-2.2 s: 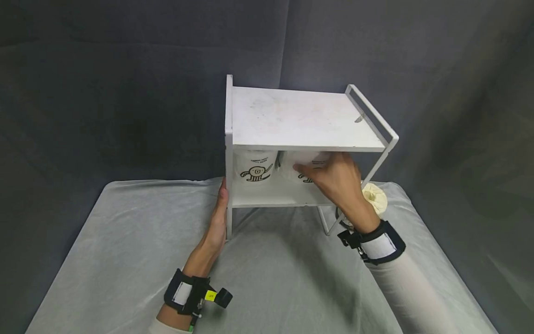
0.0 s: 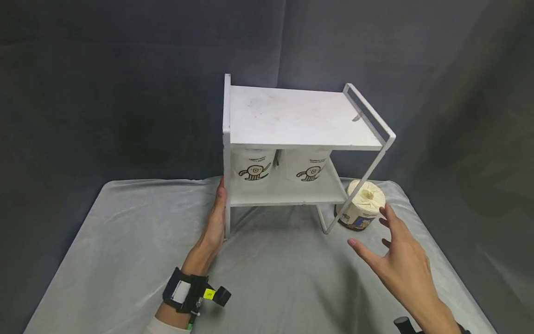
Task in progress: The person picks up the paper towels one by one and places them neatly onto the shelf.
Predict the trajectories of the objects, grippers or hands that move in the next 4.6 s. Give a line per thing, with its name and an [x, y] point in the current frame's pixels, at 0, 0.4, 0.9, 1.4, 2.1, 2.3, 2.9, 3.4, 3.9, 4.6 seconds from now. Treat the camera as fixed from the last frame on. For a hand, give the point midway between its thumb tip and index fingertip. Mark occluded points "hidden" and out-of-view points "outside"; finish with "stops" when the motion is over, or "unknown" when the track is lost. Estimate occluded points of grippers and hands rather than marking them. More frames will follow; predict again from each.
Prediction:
right hand: [361, 219] [381, 226] [392, 234] [388, 232] [379, 220] [377, 217] [371, 208] [363, 201] [358, 193] [359, 194]

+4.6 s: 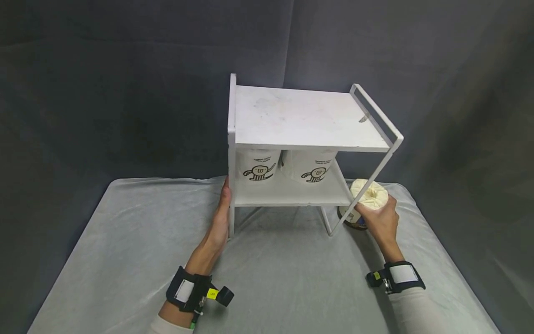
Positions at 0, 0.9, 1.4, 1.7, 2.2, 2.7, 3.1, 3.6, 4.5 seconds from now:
cream-wrapped paper roll with dark base: [364, 203] [366, 205] [374, 206] [380, 208] [389, 213] [394, 219] [400, 222] [404, 223] [417, 204]
right hand: [365, 196] [367, 197] [373, 197] [381, 199] [390, 204] [398, 209] [405, 211] [412, 212] [423, 197]

